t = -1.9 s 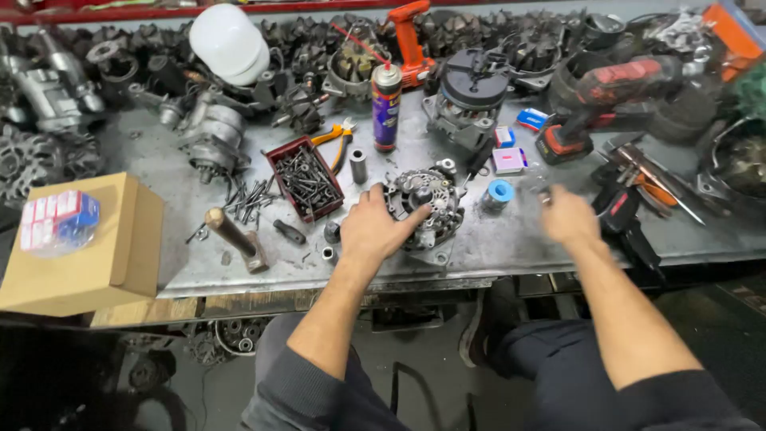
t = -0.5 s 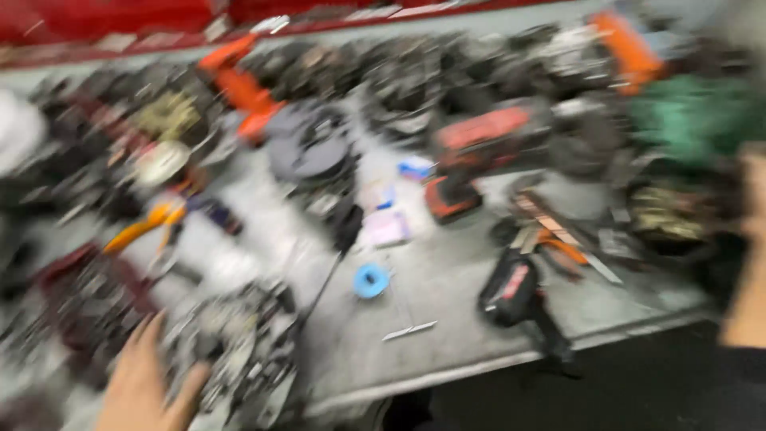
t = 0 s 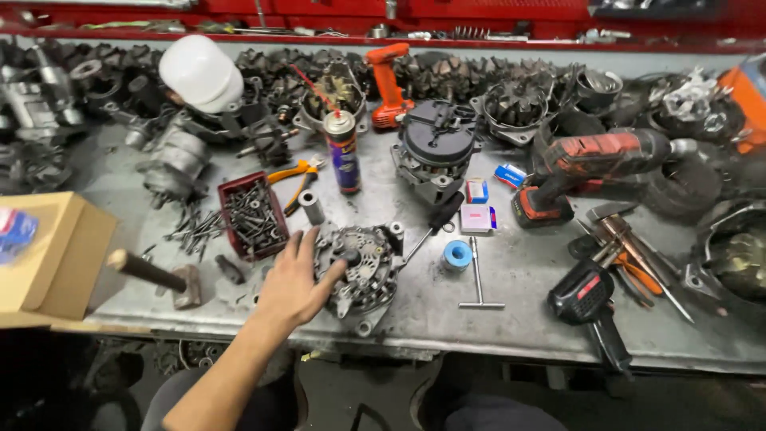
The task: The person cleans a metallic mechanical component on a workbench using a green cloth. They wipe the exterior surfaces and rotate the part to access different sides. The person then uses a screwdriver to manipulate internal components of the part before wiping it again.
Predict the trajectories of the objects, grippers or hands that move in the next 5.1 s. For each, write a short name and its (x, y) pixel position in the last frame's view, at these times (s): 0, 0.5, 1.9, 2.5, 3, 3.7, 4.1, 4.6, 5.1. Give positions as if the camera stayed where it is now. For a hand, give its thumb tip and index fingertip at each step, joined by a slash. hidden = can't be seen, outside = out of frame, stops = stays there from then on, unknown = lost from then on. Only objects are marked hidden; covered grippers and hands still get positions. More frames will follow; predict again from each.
silver alternator housing: (358, 271) (344, 258) (361, 266) (368, 260) (366, 260) (364, 260) (361, 272) (371, 269) (363, 268)
green cloth: (738, 259) outside (392, 383) (403, 337) (401, 348) (404, 330) (415, 337) (398, 328) (382, 350)
left hand: (345, 264)/(315, 228) (354, 297)/(313, 219) (378, 315)/(338, 224) (390, 303)/(347, 228) (391, 303)/(343, 226) (389, 301)/(342, 229) (372, 291)/(341, 250) (368, 313)/(365, 223) (383, 310)/(342, 235)

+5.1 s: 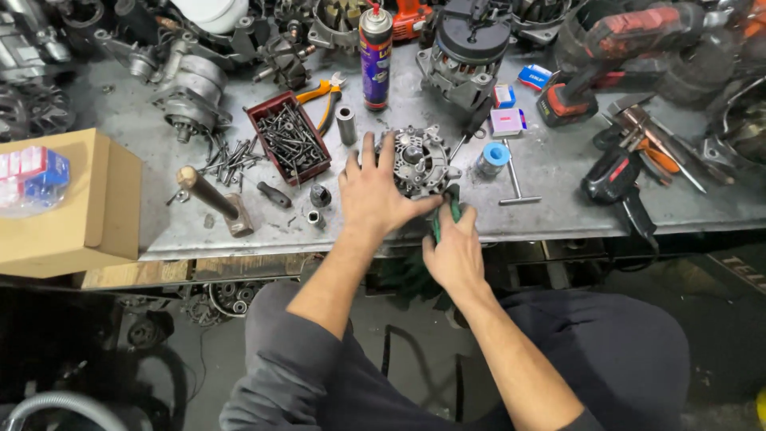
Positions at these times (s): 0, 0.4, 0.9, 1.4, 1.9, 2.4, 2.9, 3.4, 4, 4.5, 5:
green cloth: (429, 254) (431, 259) (443, 258) (450, 263) (433, 262) (462, 253) (444, 228) (437, 223) (428, 234) (432, 238) (433, 229)
left hand: (438, 203)/(390, 135) (450, 195)/(385, 141) (449, 193)/(385, 137) (449, 200)/(390, 137) (451, 199)/(388, 138) (454, 188)/(389, 137) (457, 194)/(390, 134) (444, 192)/(402, 122) (450, 180)/(396, 125) (451, 179)/(394, 128) (449, 180)/(391, 129)
right hand: (425, 240)/(439, 206) (446, 241)/(449, 201) (462, 232)/(453, 193) (465, 228)/(455, 189) (453, 239)/(451, 201) (485, 199)/(499, 180) (446, 217)/(462, 177) (416, 246)/(442, 205) (409, 260)/(434, 211) (432, 237)/(454, 191) (422, 250)/(437, 209)

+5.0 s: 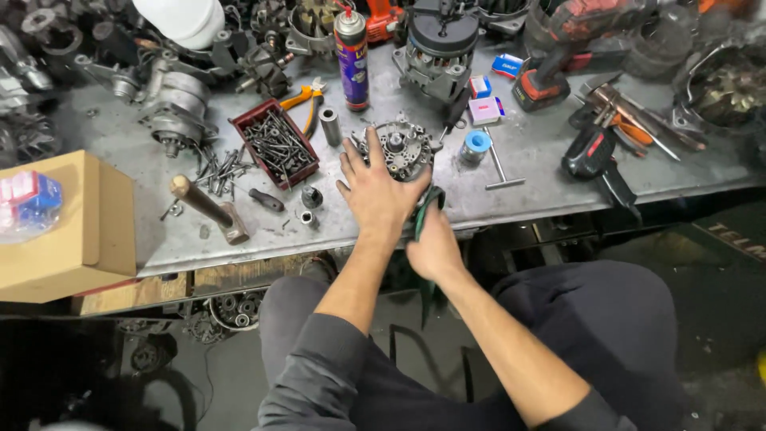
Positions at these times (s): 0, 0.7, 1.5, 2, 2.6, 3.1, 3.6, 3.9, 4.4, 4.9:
green cloth: (421, 221) (429, 230) (429, 307) (449, 216) (417, 205) (413, 234) (421, 272) (380, 293) (407, 200) (406, 257)
left hand: (431, 171)/(368, 127) (435, 164)/(373, 125) (408, 165)/(372, 99) (420, 174)/(380, 101) (424, 161)/(375, 111) (424, 155)/(373, 110) (426, 151)/(365, 116) (429, 159)/(372, 108) (424, 153)/(367, 110) (428, 159)/(373, 108)
right hand: (413, 244)/(424, 202) (432, 231)/(442, 185) (430, 263)/(430, 240) (447, 208)/(466, 166) (405, 216)/(427, 178) (415, 224)/(425, 180) (370, 271)/(369, 249) (383, 276)/(384, 252) (390, 223)/(418, 189) (415, 212)/(417, 186)

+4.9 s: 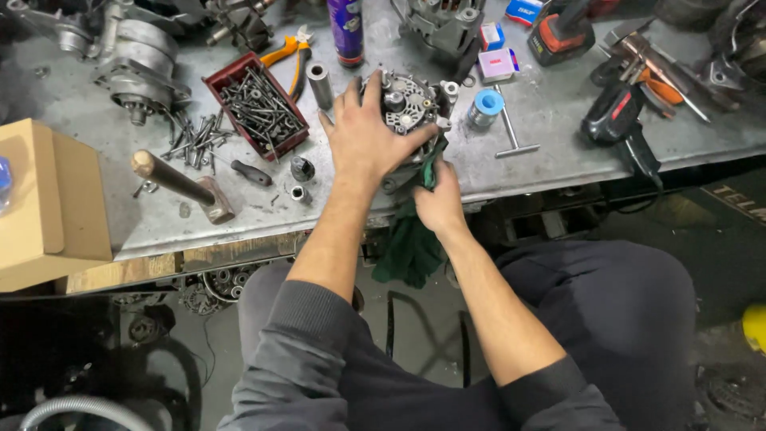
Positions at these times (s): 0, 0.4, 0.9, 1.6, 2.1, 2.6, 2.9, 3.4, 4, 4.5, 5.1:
silver alternator housing: (405, 117) (405, 117) (402, 123) (399, 121) (399, 126) stops
green cloth: (412, 239) (414, 219) (456, 207) (443, 248) (498, 217) (491, 237) (502, 228) (495, 236) (496, 233) (498, 232) (476, 191)
left hand: (439, 133)/(375, 71) (438, 131)/(373, 71) (406, 103)/(387, 68) (383, 87)/(364, 58) (372, 84)/(361, 80) (380, 113)/(388, 85) (391, 114)/(386, 90) (395, 110)/(390, 90) (399, 108)/(376, 91) (408, 90)/(365, 67) (402, 107)/(394, 67)
right hand: (421, 191)/(424, 161) (426, 188)/(435, 148) (479, 164)/(491, 122) (461, 210)/(456, 183) (502, 195)/(503, 163) (508, 202)/(508, 169) (511, 203)/(510, 169) (506, 206)/(506, 173) (507, 205)/(507, 173) (507, 205)/(507, 173) (466, 141)/(465, 96)

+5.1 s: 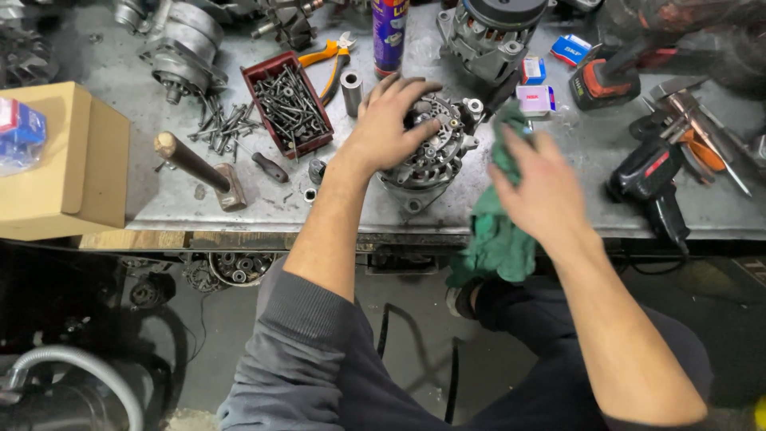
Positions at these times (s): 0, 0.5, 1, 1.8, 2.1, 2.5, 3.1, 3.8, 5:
green cloth: (498, 221) (483, 212) (510, 207) (517, 210) (497, 218) (491, 225) (486, 229) (472, 233) (480, 235)
left hand: (437, 126)/(437, 86) (437, 124)/(434, 105) (427, 130)/(437, 104) (427, 127)/(434, 105) stops
right hand: (496, 170)/(503, 126) (481, 157)/(468, 140) (509, 145)/(516, 123) (509, 161)/(513, 138) (479, 184)/(478, 159) (500, 206)/(476, 161) (482, 187)/(470, 155) (451, 180)/(458, 167) (463, 170)/(480, 164)

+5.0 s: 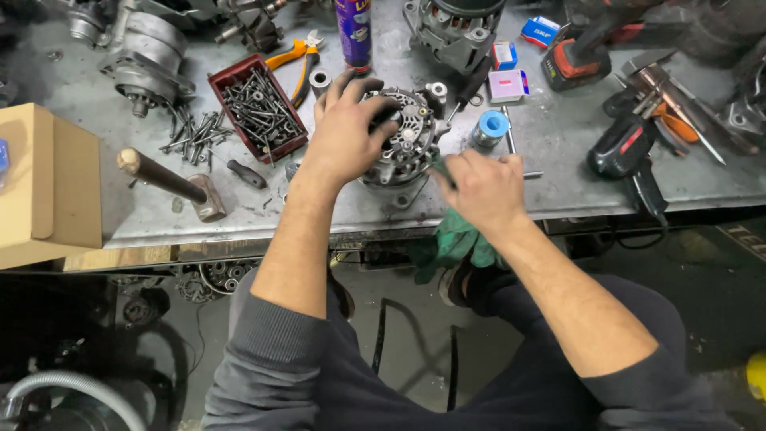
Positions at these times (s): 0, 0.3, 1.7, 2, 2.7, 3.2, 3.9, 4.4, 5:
green cloth: (457, 233) (466, 215) (421, 253) (413, 236) (429, 237) (428, 220) (446, 231) (427, 246) (442, 245)
left hand: (393, 127)/(394, 107) (401, 128)/(390, 105) (441, 169)/(401, 104) (444, 166)/(405, 105) (442, 168)/(399, 95) (436, 173)/(397, 98) (436, 171)/(406, 93) (441, 171)/(408, 97) (437, 184)/(418, 103)
right hand: (435, 169)/(451, 162) (481, 145)/(475, 139) (439, 214)/(455, 197) (432, 220)/(439, 178) (444, 229)/(443, 185) (440, 220)/(453, 174) (430, 185)/(441, 144) (418, 228)/(431, 212) (458, 167)/(454, 167)

